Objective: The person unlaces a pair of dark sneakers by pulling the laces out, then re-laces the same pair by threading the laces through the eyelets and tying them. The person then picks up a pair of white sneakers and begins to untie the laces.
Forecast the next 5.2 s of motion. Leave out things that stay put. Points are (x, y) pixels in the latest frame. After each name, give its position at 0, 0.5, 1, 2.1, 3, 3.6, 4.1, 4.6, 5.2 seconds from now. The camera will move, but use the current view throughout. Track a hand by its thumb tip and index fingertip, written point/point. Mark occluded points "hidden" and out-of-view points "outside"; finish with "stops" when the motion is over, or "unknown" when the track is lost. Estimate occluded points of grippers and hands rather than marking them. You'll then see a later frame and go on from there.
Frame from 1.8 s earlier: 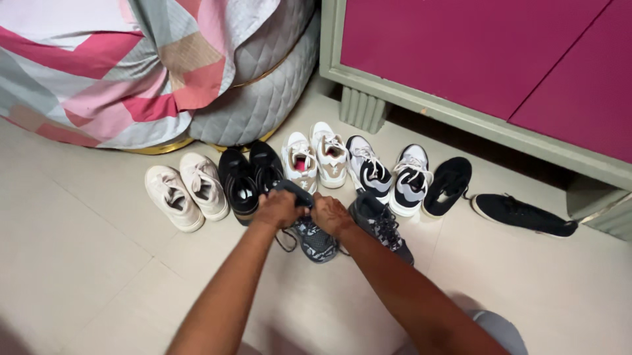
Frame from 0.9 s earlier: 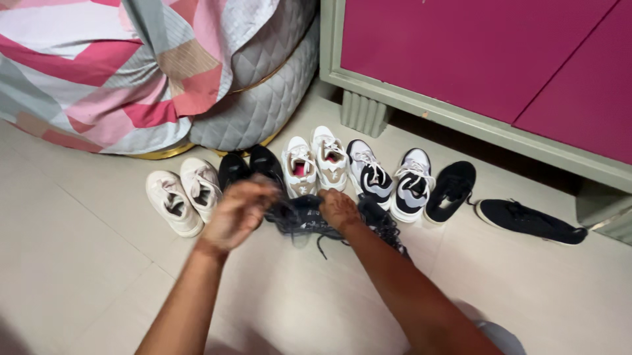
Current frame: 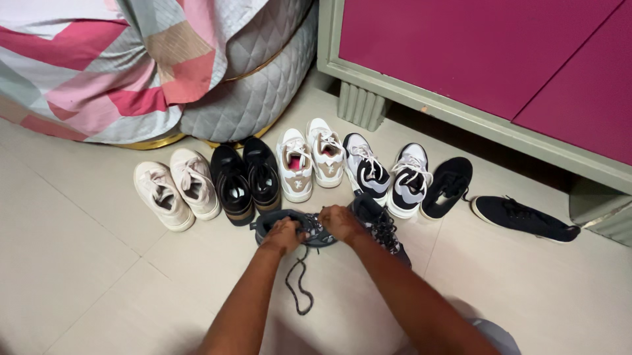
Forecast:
dark grey patterned sneaker: (301, 228) (296, 257) (296, 255) (300, 259) (292, 250) (292, 247) (291, 254) (289, 249) (290, 245)
dark speckled shoelace: (299, 278) (314, 286) (313, 286) (316, 287) (315, 284) (312, 241) (313, 258) (315, 227) (311, 257)
left hand: (307, 236)/(301, 226) (295, 238)/(287, 223) (284, 234)/(280, 237) (285, 236)/(282, 236) (283, 237)/(278, 235) (277, 237)/(275, 239) (273, 239)/(274, 240) (271, 238)/(268, 241) (300, 238)/(286, 232)
right hand: (324, 221)/(321, 220) (314, 231)/(310, 227) (304, 233)/(304, 231) (299, 235)/(303, 228) (292, 234)/(291, 228) (328, 201)/(326, 195) (296, 234)/(296, 233) (393, 163)/(394, 161) (401, 236)/(395, 243)

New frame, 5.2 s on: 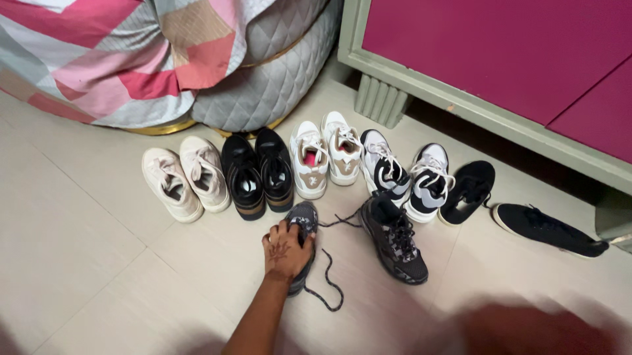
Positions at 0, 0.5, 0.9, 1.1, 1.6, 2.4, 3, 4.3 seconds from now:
dark speckled shoelace: (321, 256) (321, 256) (321, 256) (321, 256) (316, 244) (315, 231) (319, 228) (290, 222)
left hand: (311, 237)/(297, 231) (312, 243)/(299, 231) (313, 244)/(299, 230) (312, 244)/(298, 230) (293, 239)/(302, 227) (291, 224)/(292, 218) (304, 229)/(308, 230) (248, 203)/(235, 200)
right hand: (430, 247)/(422, 253) (433, 304)/(425, 309) (417, 301)/(409, 307) (392, 279)/(385, 286) (308, 218)/(307, 219) (314, 236)/(315, 234) (320, 233)/(324, 236) (325, 236)/(329, 238)

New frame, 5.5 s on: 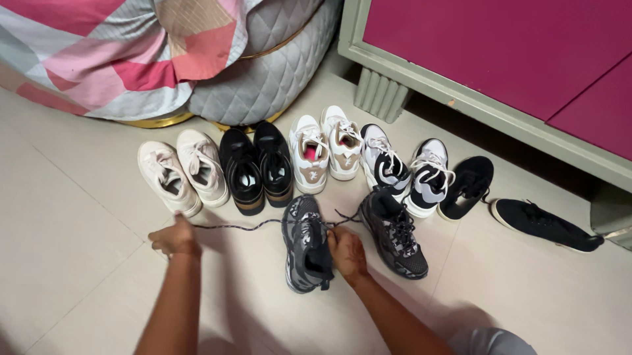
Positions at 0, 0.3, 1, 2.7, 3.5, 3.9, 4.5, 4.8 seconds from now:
dark grey patterned sneaker: (307, 244) (299, 245) (289, 237) (294, 258) (300, 249) stops
dark speckled shoelace: (247, 227) (209, 213) (222, 221) hidden (320, 205) (229, 247) (78, 255) (66, 305)
left hand: (183, 212)/(160, 233) (278, 214)/(252, 198) (317, 249)/(291, 233) (311, 174)/(244, 136) (307, 257)/(283, 226) (240, 198)/(236, 208) (134, 228)/(81, 237) (187, 227)/(152, 218)
right hand: (328, 232)/(331, 235) (312, 235)/(319, 241) (305, 219)/(306, 216) unknown

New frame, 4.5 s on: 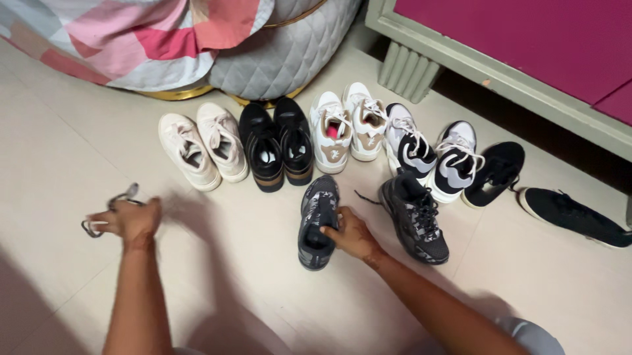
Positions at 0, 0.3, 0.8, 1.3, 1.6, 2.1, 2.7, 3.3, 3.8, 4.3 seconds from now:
dark grey patterned sneaker: (319, 223) (319, 225) (296, 231) (226, 243) (178, 234) stops
dark grey patterned sneaker: (415, 220) (415, 220) (415, 220) (403, 213) (325, 237) (321, 233) (318, 238) (320, 236) (322, 242) (327, 241)
dark speckled shoelace: (114, 209) (117, 249) stops
dark speckled shoelace: (425, 216) (425, 216) (425, 216) (367, 203) (327, 216) (321, 216) (319, 221) (321, 216) (323, 221) (332, 216)
left hand: (154, 196)/(105, 202) (206, 198)/(172, 188) (314, 251)/(299, 210) (212, 224)/(215, 211) (163, 226)/(160, 221) (301, 224)/(301, 205) (313, 229)/(305, 221) (310, 225)/(306, 208) (286, 190)/(309, 154) (326, 237)/(323, 218)
right hand: (325, 230)/(337, 214) (332, 234)/(333, 219) (332, 230)/(323, 214) (395, 215)/(391, 202) (339, 254)/(329, 255) (340, 228)/(341, 211) (327, 240)/(331, 224) (328, 225)/(332, 221) (320, 226)/(321, 216) (338, 202)/(331, 198)

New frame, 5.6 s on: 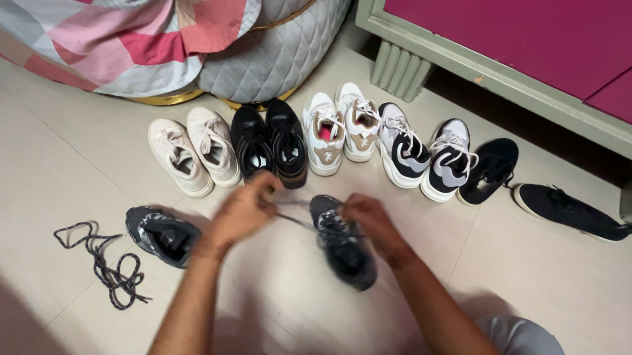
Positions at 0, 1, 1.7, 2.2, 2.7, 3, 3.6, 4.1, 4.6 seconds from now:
dark grey patterned sneaker: (343, 242) (312, 248) (308, 246) (311, 244) (313, 243) (315, 243) (314, 244) (308, 235) (304, 236)
dark speckled shoelace: (306, 217) (338, 235) (309, 231) (314, 229) (310, 228) (311, 228) (314, 222) (296, 210) (285, 207)
left hand: (271, 211)/(276, 191) (310, 231)/(317, 221) (296, 243)/(286, 230) (305, 251)/(293, 245) (306, 245)/(299, 244) (303, 250)/(299, 246) (315, 242)/(320, 230) (282, 205)/(284, 204) (308, 228)/(314, 221)
right hand: (343, 213)/(344, 216) (338, 242)/(337, 237) (318, 244)/(320, 241) (333, 227)/(328, 223) (314, 235)/(316, 235) (316, 232)/(316, 234) (324, 253)/(332, 245) (331, 238)/(340, 245) (320, 235)/(328, 240)

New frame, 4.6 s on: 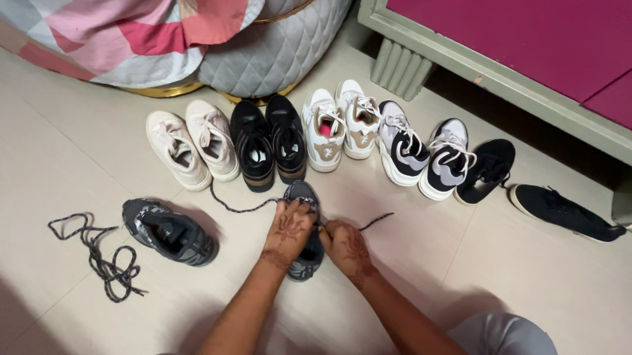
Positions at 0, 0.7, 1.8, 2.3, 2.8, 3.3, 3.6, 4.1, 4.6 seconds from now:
dark grey patterned sneaker: (304, 232) (307, 234) (304, 234) (304, 230) (307, 230) (306, 224) (306, 227) (317, 224) (318, 226)
dark speckled shoelace: (286, 203) (298, 210) (269, 207) (290, 208) (288, 210) (332, 209) (296, 209) (334, 210) (336, 218)
left hand: (308, 224)/(314, 218) (278, 203)/(281, 192) (299, 231)/(290, 223) (288, 217)/(282, 219) (302, 222)/(293, 224) (296, 217)/(289, 222) (298, 221)/(292, 227) (305, 219)/(299, 221) (313, 223)/(303, 214)
right hand: (321, 231)/(328, 236) (322, 233)/(332, 240) (307, 232)/(303, 219) (332, 216)/(329, 211) (309, 230)/(309, 221) (388, 201)/(389, 201) (317, 224)/(319, 214) (377, 202)/(374, 203) (350, 202)/(348, 195)

